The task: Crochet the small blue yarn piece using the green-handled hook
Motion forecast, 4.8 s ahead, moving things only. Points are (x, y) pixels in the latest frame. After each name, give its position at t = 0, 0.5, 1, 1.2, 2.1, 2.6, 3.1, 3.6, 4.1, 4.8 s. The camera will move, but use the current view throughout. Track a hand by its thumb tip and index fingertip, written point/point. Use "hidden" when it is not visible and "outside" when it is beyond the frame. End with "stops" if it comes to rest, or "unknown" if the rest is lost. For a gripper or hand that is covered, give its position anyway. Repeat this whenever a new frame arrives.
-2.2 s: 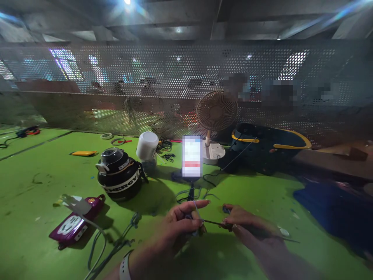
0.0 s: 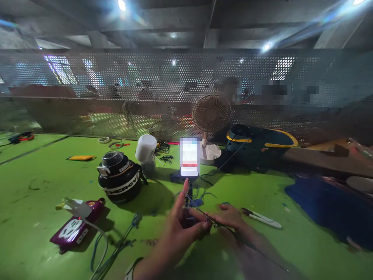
green-handled crochet hook: (236, 234) (227, 230) (247, 224) (238, 221) (242, 219) (234, 224) (231, 225) (239, 215) (238, 218) (248, 200)
small blue crochet piece: (207, 225) (205, 230) (198, 224) (204, 226) (197, 225) (208, 224) (202, 227) (202, 223) (208, 227) (236, 216)
left hand: (212, 222)/(185, 183) (206, 225)/(198, 191) (200, 220)/(202, 192) (209, 227)/(198, 188) (199, 220)/(205, 199) (210, 226)/(199, 190) (202, 225)/(207, 200) (205, 225)/(207, 203) (215, 239)/(211, 205) (251, 237)/(237, 200)
right hand: (220, 226)/(211, 220) (219, 238)/(213, 225) (231, 218)/(228, 220) (223, 216)/(219, 216) (235, 213)/(227, 218) (222, 221)/(218, 218) (225, 232)/(218, 221) (229, 210)/(223, 213) (231, 217)/(223, 211) (255, 190)/(241, 193)

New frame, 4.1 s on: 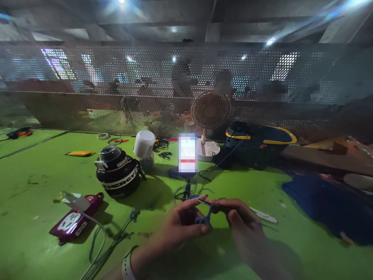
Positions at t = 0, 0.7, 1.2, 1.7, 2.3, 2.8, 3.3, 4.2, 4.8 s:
green-handled crochet hook: (233, 212) (244, 195) (337, 196) (333, 194) (242, 182) (251, 183) (256, 186) hidden hidden
small blue crochet piece: (203, 221) (231, 210) (339, 220) (335, 213) (243, 196) (253, 198) (254, 200) (234, 205) (222, 208)
left hand: (210, 232)/(208, 199) (245, 230)/(233, 195) (227, 212)/(223, 189) (166, 197)/(171, 189) unknown
right hand: (226, 211)/(218, 205) (251, 185)/(237, 188) outside/(347, 188) (343, 168)/(324, 170) (242, 170)/(237, 175) (252, 173)/(248, 178) (255, 177)/(249, 180) unknown

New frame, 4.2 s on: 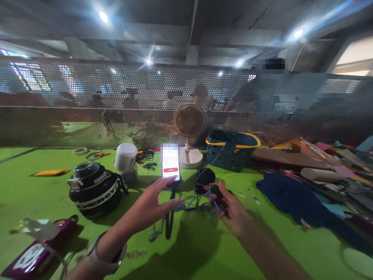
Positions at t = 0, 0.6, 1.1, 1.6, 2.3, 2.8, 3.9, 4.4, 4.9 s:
green-handled crochet hook: hidden hidden (210, 198) (218, 203) (216, 210) (218, 208) (214, 210) (209, 217) (211, 220)
small blue crochet piece: (213, 207) (202, 212) (205, 211) (205, 215) (193, 215) (188, 212) stops
left hand: (178, 201)/(178, 178) (196, 218)/(197, 206) (158, 183)/(168, 176) (187, 208)/(189, 207) (197, 220)/(191, 195) (190, 215)/(185, 195) (190, 215)/(183, 197) (190, 214)/(181, 196) (191, 217)/(183, 199)

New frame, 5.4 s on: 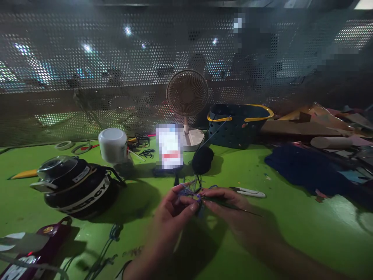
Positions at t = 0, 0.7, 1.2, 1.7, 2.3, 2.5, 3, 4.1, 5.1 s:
green-handled crochet hook: (226, 205) (229, 202) (231, 205) (235, 205) (237, 204) (236, 204) (237, 203) (238, 198) (238, 197)
small blue crochet piece: (198, 204) (201, 203) (198, 203) (198, 200) (194, 197) (195, 197) (194, 199) (197, 196) (199, 195)
left hand: (199, 202)/(188, 185) (201, 207)/(188, 183) (201, 207)/(188, 184) (198, 202)/(184, 179) (193, 198)/(178, 174) (191, 196)/(179, 174) (194, 198)/(177, 172) (190, 196)/(176, 174) (191, 194)/(176, 172)
right hand: (207, 200)/(205, 195) (206, 198)/(207, 192) (211, 196)/(209, 190) (215, 197)/(214, 192) (216, 196)/(215, 192) (216, 196)/(215, 191) (218, 199)/(215, 195) (218, 190)/(216, 189) (220, 189)/(216, 188)

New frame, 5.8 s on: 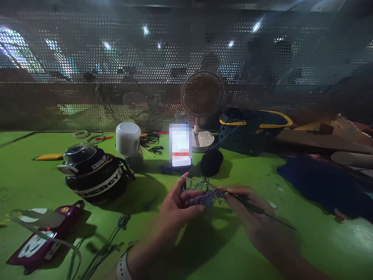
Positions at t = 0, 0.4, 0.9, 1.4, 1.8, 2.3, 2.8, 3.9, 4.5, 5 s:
left hand: (207, 206)/(187, 174) (207, 206)/(186, 174) (206, 201)/(188, 175) (205, 202)/(181, 174) (206, 207)/(180, 173) (203, 204)/(181, 170) (201, 198)/(183, 172) (204, 201)/(180, 172) stops
right hand: (228, 200)/(222, 195) (225, 199)/(225, 196) (224, 202)/(221, 198) (226, 202)/(223, 199) (227, 201)/(225, 198) (228, 200)/(226, 196) (227, 200)/(226, 197) (228, 204)/(228, 203) (228, 206)/(228, 206) (226, 205)/(226, 206)

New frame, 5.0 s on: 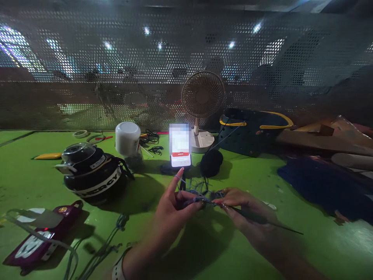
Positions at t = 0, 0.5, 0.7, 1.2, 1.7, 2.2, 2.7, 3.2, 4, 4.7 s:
green-handled crochet hook: (251, 215) (250, 218) (249, 219) (245, 224) (238, 227) (231, 228) (230, 220) (232, 220) (254, 226) (240, 205)
small blue crochet piece: (203, 201) (202, 202) (202, 202) (200, 201) (198, 201) (201, 204) (207, 210) (206, 211) (200, 209) (202, 208)
left hand: (205, 200)/(181, 170) (205, 201)/(182, 168) (205, 202)/(181, 168) (202, 199)/(182, 170) (197, 201)/(182, 170) (205, 202)/(181, 172) (207, 211)/(186, 184) (202, 211)/(183, 180) (196, 210)/(183, 172) (202, 211)/(181, 169)
right hand: (226, 207)/(226, 207) (226, 210)/(224, 208) (225, 209)/(223, 207) (222, 210)/(219, 210) (220, 216)/(212, 213) (218, 214)/(211, 212) (226, 222)/(215, 218) (225, 222)/(217, 221) (237, 217)/(227, 217) (225, 201)/(223, 206)

